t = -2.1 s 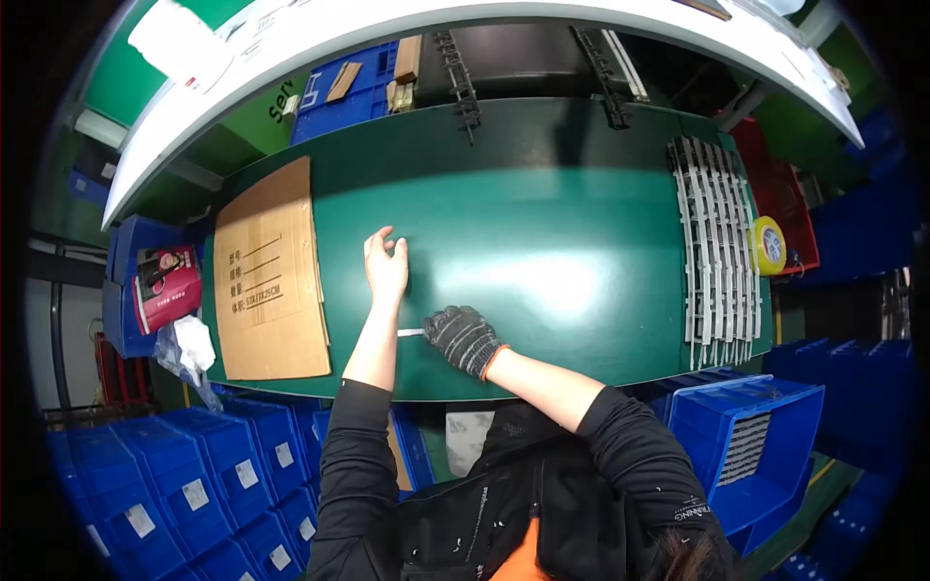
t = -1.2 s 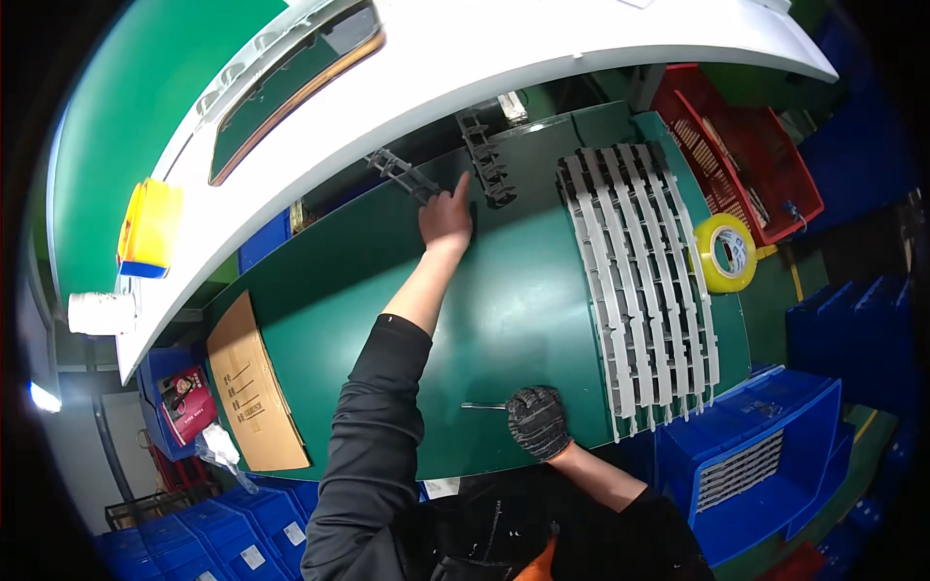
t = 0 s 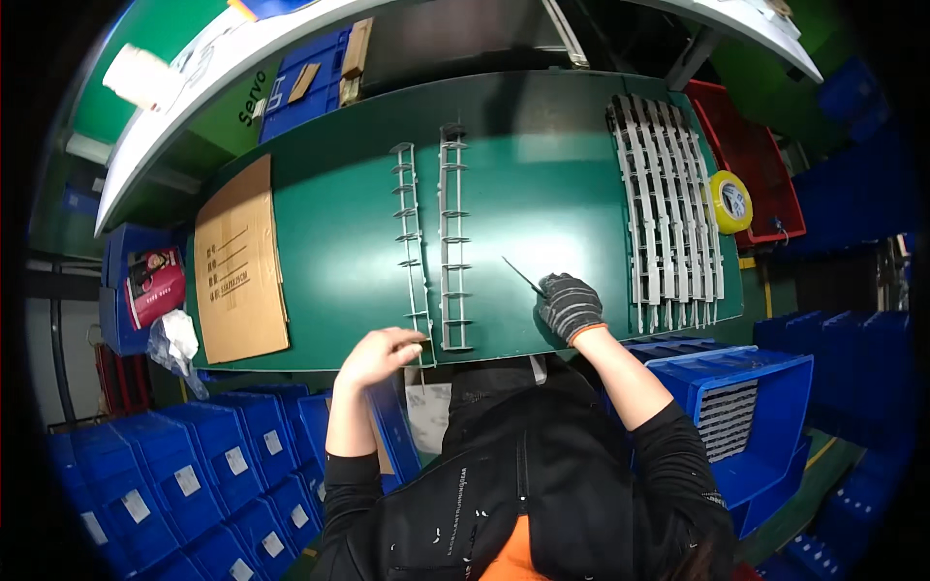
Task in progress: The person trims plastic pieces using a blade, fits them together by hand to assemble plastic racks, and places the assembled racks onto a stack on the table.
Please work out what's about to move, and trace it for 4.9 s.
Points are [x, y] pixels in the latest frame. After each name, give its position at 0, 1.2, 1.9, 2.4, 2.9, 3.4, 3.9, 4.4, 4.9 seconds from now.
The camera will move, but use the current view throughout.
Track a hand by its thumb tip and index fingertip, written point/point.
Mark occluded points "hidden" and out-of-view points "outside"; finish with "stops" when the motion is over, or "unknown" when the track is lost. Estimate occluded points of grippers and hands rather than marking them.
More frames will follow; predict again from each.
gray plastic rack piece: [411, 247] [504, 313] [451, 322] [445, 315] [464, 316] [447, 305] [442, 308] [498, 297] [500, 296]
small metal trimming blade: [523, 276] [587, 214] [545, 245] [510, 270] [508, 283] [491, 292] [533, 274] [541, 266] [548, 257]
left hand: [417, 352]/[420, 337] [496, 359]/[503, 323] [461, 325]/[480, 313] [450, 322]/[466, 310] [461, 329]/[477, 319] [448, 308]/[472, 299] [444, 308]/[474, 304] [459, 339]/[473, 317] [465, 339]/[490, 325]
right hand: [548, 299]/[548, 292] [568, 252]/[559, 236] [488, 257]/[492, 257] [523, 292]/[518, 287] [523, 295]/[520, 296] [506, 304]/[514, 298] [535, 284]/[532, 284] [590, 205]/[563, 213] [554, 269]/[541, 269]

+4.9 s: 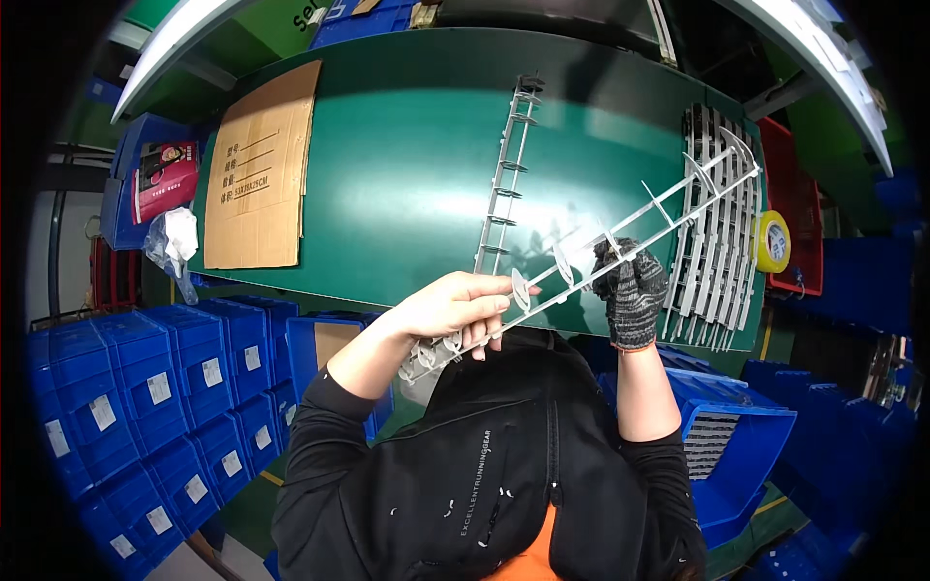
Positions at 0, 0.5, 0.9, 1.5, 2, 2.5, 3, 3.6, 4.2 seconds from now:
gray plastic rack piece: [574, 269] [557, 259] [542, 258] [549, 263] [557, 242] [596, 220] [595, 177] [601, 165] [562, 226]
small metal trimming blade: [610, 240] [600, 254] [620, 234] [582, 247] [557, 256] [591, 230] [554, 245] [574, 234] [593, 224]
left hand: [505, 300]/[532, 291] [508, 287]/[518, 297] [517, 292]/[515, 296] [521, 308]/[518, 309] [524, 296]/[514, 290] [528, 284]/[533, 248] [493, 259]/[500, 266] [497, 251]/[495, 256] [495, 261]/[499, 282]
right hand: [614, 253]/[599, 250] [603, 261]/[586, 276] [602, 251]/[596, 248] [616, 247]/[613, 242] [568, 276]/[568, 269] [569, 247]/[568, 252] [562, 267]/[559, 253] [573, 289]/[552, 319] [570, 233]/[569, 248]

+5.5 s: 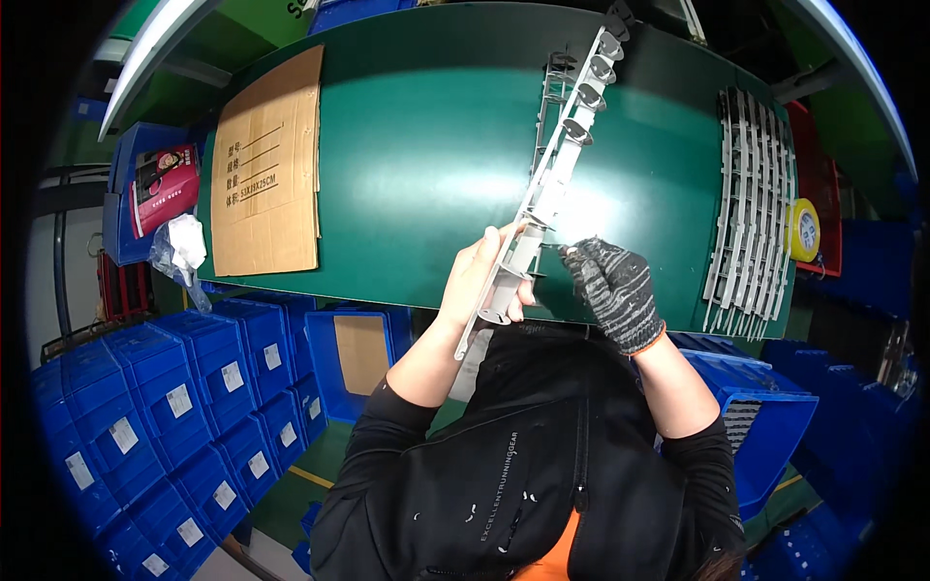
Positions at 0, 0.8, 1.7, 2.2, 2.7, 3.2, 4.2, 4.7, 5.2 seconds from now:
gray plastic rack piece: [549, 182] [506, 186] stops
gray plastic rack piece: [546, 131] [556, 151] [453, 284] [492, 336] [501, 345] [505, 345] [278, 279] [505, 232] [559, 288]
small metal trimming blade: [559, 247] hidden [563, 252] [549, 279] [628, 250] [564, 283] [649, 239] [650, 228] [650, 217]
left hand: [486, 224]/[526, 224] [445, 200]/[449, 190] [503, 189]/[497, 201] [543, 248]/[544, 261] [555, 255]/[553, 272] [556, 255]/[560, 269] [66, 334]/[95, 340] [271, 251]/[305, 286] [575, 243]/[597, 290]
right hand: [568, 270]/[566, 264] [587, 258]/[591, 241] [575, 282]/[573, 277] [561, 300]/[557, 289] [625, 270]/[619, 267] [570, 307]/[561, 295] [611, 254]/[610, 249] [652, 207]/[639, 209] [612, 229]/[600, 221]

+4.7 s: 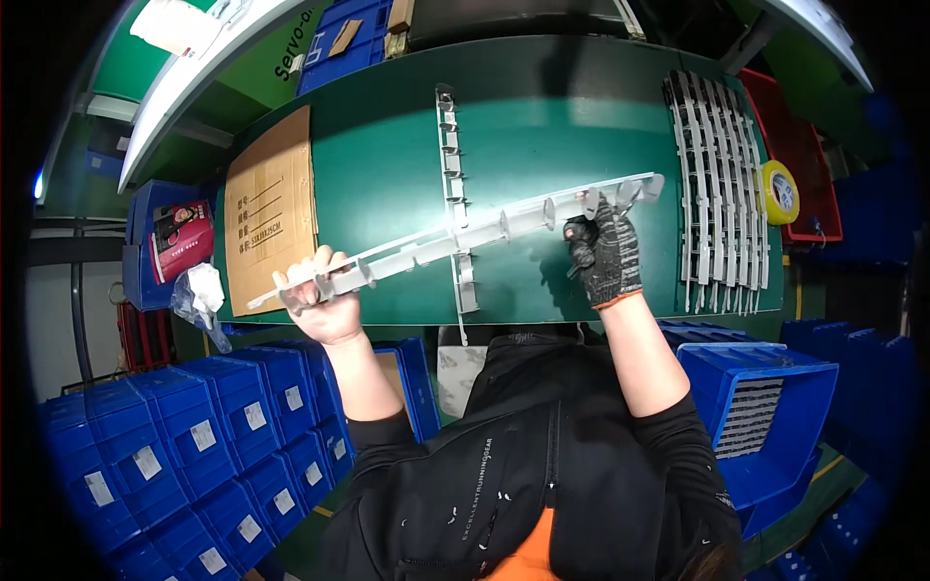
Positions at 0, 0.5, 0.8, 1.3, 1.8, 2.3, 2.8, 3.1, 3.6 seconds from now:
gray plastic rack piece: [458, 240] [508, 279] [492, 271] [491, 277] [487, 277] [499, 251] [497, 252] [509, 266] [590, 199]
small metal trimming blade: [587, 213] [582, 202] [544, 252] [550, 240] [527, 256] [543, 242] [564, 223] [576, 212] hidden
left hand: [273, 274]/[301, 301] [514, 236]/[548, 278] [487, 228]/[523, 254] [486, 233]/[519, 249] [485, 234]/[516, 249] [497, 237]/[495, 258] [503, 240]/[489, 259] [516, 246]/[511, 263] [461, 285]/[477, 284]
right hand: [596, 197]/[586, 202] [548, 219]/[540, 216] [550, 268]/[558, 263] [561, 257]/[570, 254] [536, 272]/[546, 271] [565, 258]/[552, 263] [546, 278]/[542, 284] [570, 232]/[561, 235] [722, 141]/[709, 132]

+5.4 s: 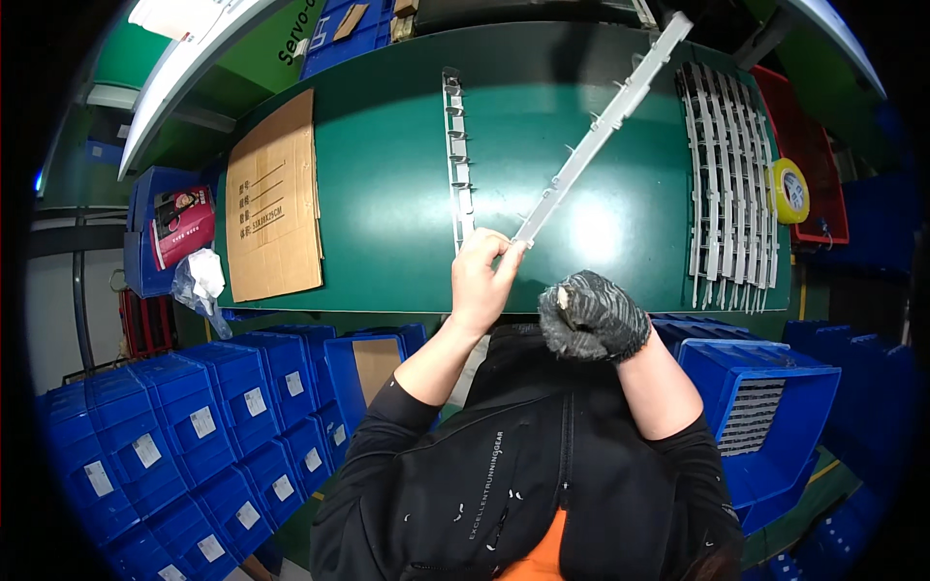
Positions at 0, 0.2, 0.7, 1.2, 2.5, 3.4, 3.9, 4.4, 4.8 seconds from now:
gray plastic rack piece: [461, 186] [461, 186] [464, 188] [500, 214] [506, 187] [513, 186] [553, 170] [662, 166] [683, 165]
gray plastic rack piece: [596, 138] [526, 161] [553, 192] [537, 211] [518, 189] [524, 190] [565, 180] [675, 172] [695, 172]
small metal trimming blade: hidden [563, 216] [564, 221] [567, 231] hidden [602, 177] [663, 375] hidden hidden
left hand: [518, 246]/[510, 255] [523, 254]/[516, 258] [463, 257]/[453, 235] [503, 258]/[509, 238] [525, 218]/[508, 209] [521, 209]/[509, 201] [553, 178]/[540, 174] [666, 174]/[646, 170] [693, 192]/[656, 160]
right hand: [555, 278]/[544, 302] [562, 236]/[556, 245] [563, 241]/[568, 229] [557, 257]/[548, 249] [528, 273]/[541, 235] [623, 184]/[616, 168] [670, 389]/[668, 374] [667, 369]/[668, 353] [668, 357]/[668, 344]

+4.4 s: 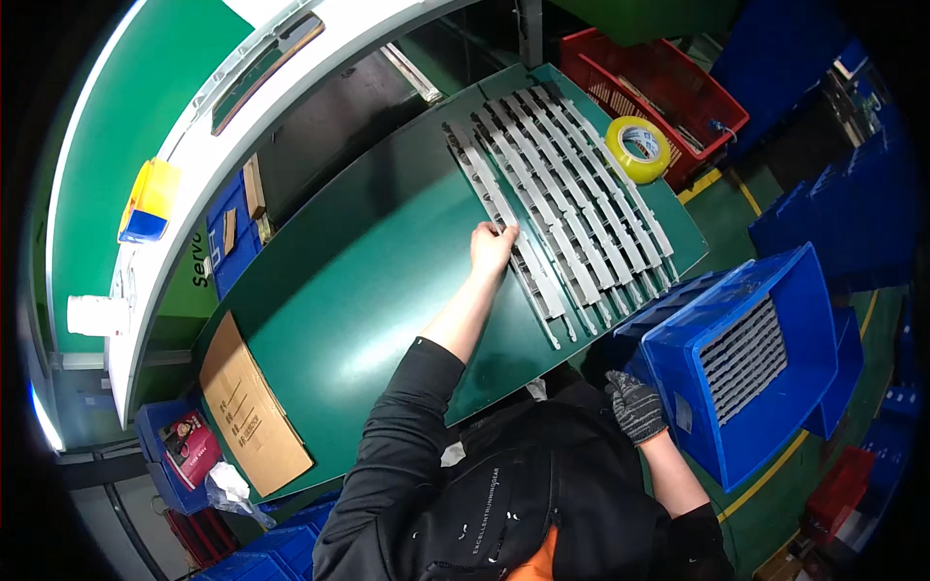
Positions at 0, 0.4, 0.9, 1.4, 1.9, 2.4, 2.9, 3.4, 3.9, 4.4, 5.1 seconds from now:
gray plastic rack piece: [498, 229] [517, 214] [513, 218] [513, 233] stops
gray plastic rack piece: [511, 227] [530, 212] [526, 214] [526, 229] stops
left hand: [514, 227]/[499, 233] [547, 224]/[503, 219] [517, 221]/[478, 213] [543, 330]/[529, 290] [554, 379]/[550, 337] [551, 319]/[543, 284] [551, 325]/[544, 294] [548, 329]/[543, 297] stops
right hand: [616, 390]/[610, 375] [611, 379]/[606, 367] [608, 376]/[602, 363] [612, 386]/[606, 371] [605, 398]/[601, 387] [609, 402]/[604, 391] [607, 397]/[602, 385] [604, 400]/[599, 390] stops

